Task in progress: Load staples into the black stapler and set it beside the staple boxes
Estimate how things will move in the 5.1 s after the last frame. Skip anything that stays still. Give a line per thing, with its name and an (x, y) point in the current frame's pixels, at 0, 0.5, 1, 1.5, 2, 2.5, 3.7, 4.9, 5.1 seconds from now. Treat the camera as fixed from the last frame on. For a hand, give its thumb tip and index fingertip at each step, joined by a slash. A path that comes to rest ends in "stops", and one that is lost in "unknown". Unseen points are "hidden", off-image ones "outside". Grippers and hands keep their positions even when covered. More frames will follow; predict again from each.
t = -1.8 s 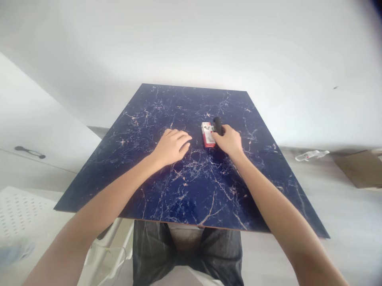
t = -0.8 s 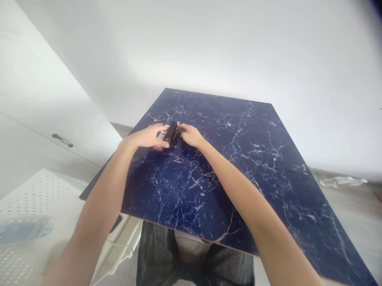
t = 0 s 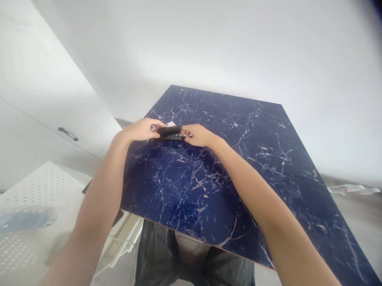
red and white staple box: hidden hidden hidden (156, 128) (180, 138) (181, 137) hidden (181, 130) (181, 130)
left hand: (159, 135)/(166, 129) (158, 135)/(166, 129) (163, 137)/(164, 133) (159, 130)/(162, 124) (181, 140)/(182, 135) unknown
right hand: (189, 137)/(183, 136) (192, 138)/(184, 136) (191, 134)/(191, 133) (181, 141)/(178, 138) (185, 158)/(184, 155) (181, 153)/(175, 144) (218, 164)/(217, 152) (209, 187)/(217, 154) (211, 186)/(217, 155)

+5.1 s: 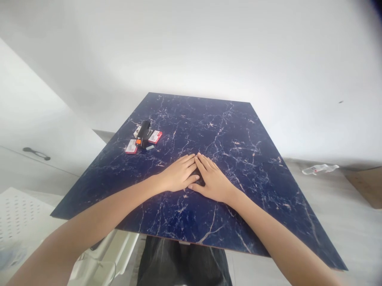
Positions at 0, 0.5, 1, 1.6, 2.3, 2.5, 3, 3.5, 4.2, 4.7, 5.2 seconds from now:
black stapler with orange button: (143, 134) (143, 134) (143, 134) (145, 129) (183, 163) (183, 163) (183, 163) (186, 164) (190, 160) (194, 162) (193, 161)
red and white staple box: (155, 137) (155, 137) (155, 137) (156, 137) (191, 171) (191, 171) (192, 175) (194, 171) (198, 178) stops
red and white staple box: (132, 147) (132, 147) (132, 147) (132, 147) (132, 147) (133, 151) (171, 161) (172, 157) (174, 149) stops
white staple box with stapler picture: (137, 132) (137, 132) (137, 132) (137, 132) (137, 132) (137, 132) (185, 152) (188, 152) stops
silver strip of staples: (150, 148) (150, 148) (150, 148) (150, 148) (150, 148) (150, 148) (150, 148) (177, 154) (206, 161) (206, 165) (231, 159)
left hand: (199, 176)/(203, 162) (198, 176)/(204, 163) (197, 176)/(203, 164) (151, 134)/(145, 120) (169, 145)/(171, 139) (148, 137)/(138, 136) (178, 157)/(182, 150) (181, 169)/(188, 161) (184, 163)/(188, 156) stops
right hand: (189, 186)/(193, 156) (191, 185)/(193, 158) (191, 185)/(193, 159) (200, 169)/(199, 154) (201, 171)/(199, 154) (199, 174)/(195, 161) (195, 181)/(191, 172) (187, 190)/(184, 189) (212, 162)/(209, 162) (204, 167)/(202, 161) (229, 160)/(223, 154)

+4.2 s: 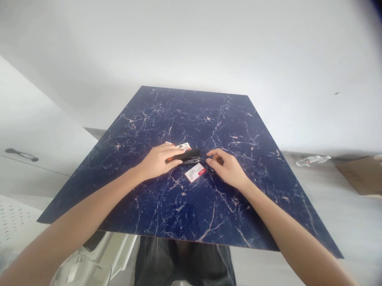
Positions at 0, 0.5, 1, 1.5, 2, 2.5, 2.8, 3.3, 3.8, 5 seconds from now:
silver strip of staples: (204, 156) (204, 160) (229, 154) (216, 159) (213, 158) (205, 159) (206, 159) (206, 159) (208, 165) (205, 159)
left hand: (181, 160)/(185, 152) (181, 160)/(187, 153) (180, 159)/(187, 152) (183, 163)/(192, 153) (183, 162)/(192, 154) (183, 163)/(192, 154) (183, 162)/(192, 154) (182, 162)/(192, 154) (190, 170)/(196, 166) (184, 164)/(191, 158)
right hand: (210, 158)/(207, 157) (202, 162)/(200, 156) (228, 155)/(221, 149) (214, 161)/(212, 156) (211, 160)/(210, 158) (214, 158)/(207, 158) (216, 162)/(202, 161) (226, 161)/(211, 161) (206, 168)/(206, 165) (211, 160)/(207, 161)

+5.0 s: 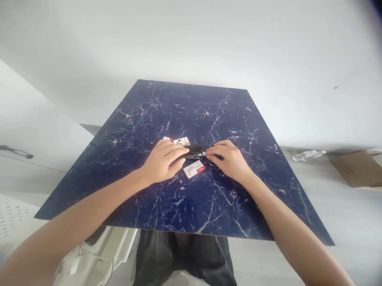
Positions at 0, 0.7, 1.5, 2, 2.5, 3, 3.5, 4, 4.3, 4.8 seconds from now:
black stapler with orange button: (191, 152) (189, 152) (190, 147) (200, 150) (204, 152) (204, 152) (204, 152) (201, 153) stops
red and white staple box: (194, 169) (194, 169) (194, 169) (210, 182) (214, 178) (222, 165) (195, 160) (191, 166) (188, 164) (188, 163)
red and white staple box: (167, 141) (167, 141) (167, 141) (167, 141) (166, 145) (163, 152) (186, 162) (185, 167) (188, 171) (188, 170)
left hand: (182, 158)/(190, 152) (176, 157)/(181, 144) (180, 158)/(185, 140) (186, 177)/(199, 163) (164, 154)/(172, 142) (160, 159)/(168, 150) (185, 175)/(194, 148) (187, 176)/(194, 159) (188, 174)/(195, 155) (187, 173)/(188, 163)
right hand: (210, 154)/(205, 156) (221, 153)/(217, 151) (199, 166)/(201, 167) (199, 161)/(205, 138) (211, 181)/(205, 152) (222, 173)/(216, 145) (199, 171)/(196, 167) (205, 162)/(205, 149) (202, 167)/(200, 149) (201, 170)/(200, 149)

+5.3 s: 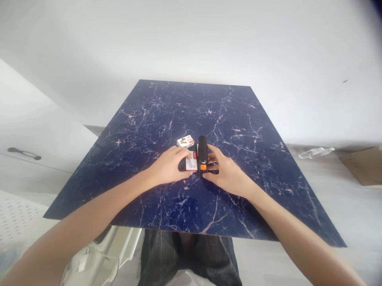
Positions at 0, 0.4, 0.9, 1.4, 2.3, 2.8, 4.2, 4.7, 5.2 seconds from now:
black stapler with orange button: (202, 153) (203, 153) (203, 154) (203, 154) (203, 153) (203, 153) (286, 134) (286, 139) (286, 139)
red and white staple box: (192, 162) (192, 161) (191, 161) (191, 161) (192, 161) (192, 161) (271, 142) stops
red and white staple box: (191, 170) (191, 171) (191, 171) (191, 171) (192, 170) (192, 171) (269, 150) stops
white staple box with stapler picture: (186, 141) (186, 141) (188, 143) (191, 143) (191, 145) (192, 145) (268, 131) (265, 133) (265, 133)
left hand: (191, 173)/(189, 162) (192, 173)/(191, 161) (184, 149)/(189, 145) (187, 151)/(193, 144) (190, 174)/(194, 146) (191, 175)/(194, 138) (270, 159)/(269, 124) (215, 161)/(214, 136) (203, 175)/(202, 149)
right hand: (206, 174)/(204, 144) (207, 173)/(203, 142) (208, 173)/(203, 141) (207, 173)/(203, 141) (202, 174)/(204, 142) (203, 172)/(203, 145) (280, 146)/(290, 130) (221, 163)/(217, 133) (196, 184)/(196, 151)

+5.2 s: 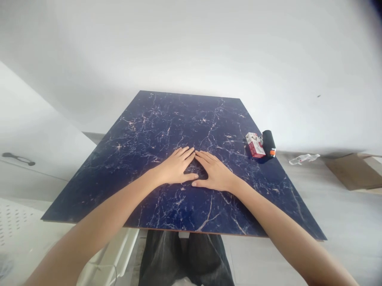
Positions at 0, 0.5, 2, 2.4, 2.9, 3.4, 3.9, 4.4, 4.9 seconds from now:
black stapler with orange button: (269, 145) (269, 145) (269, 145) (268, 142) (223, 134) (151, 132) (148, 135) (149, 135) (153, 135)
red and white staple box: (257, 149) (257, 149) (257, 149) (256, 149) (212, 144) (178, 141) (139, 138) (137, 140) hidden
red and white staple box: (257, 156) (257, 156) (257, 156) (256, 156) (213, 149) hidden hidden hidden hidden
white staple box with stapler picture: (252, 139) (252, 139) (252, 139) (251, 139) (210, 133) hidden hidden hidden (146, 127)
left hand: (198, 177)/(197, 153) (197, 175)/(196, 154) (197, 170)/(197, 149) (196, 165)/(199, 149) (192, 156)/(196, 144) (144, 131)/(153, 122) (146, 144)/(149, 122) (145, 146)/(150, 124) unknown
right hand: (192, 185)/(192, 155) (192, 180)/(191, 155) (204, 161)/(202, 147) (259, 142)/(270, 141) (216, 138)/(221, 138) (148, 128)/(151, 137) (153, 132)/(147, 127) (155, 132)/(149, 131) (166, 129)/(161, 128)

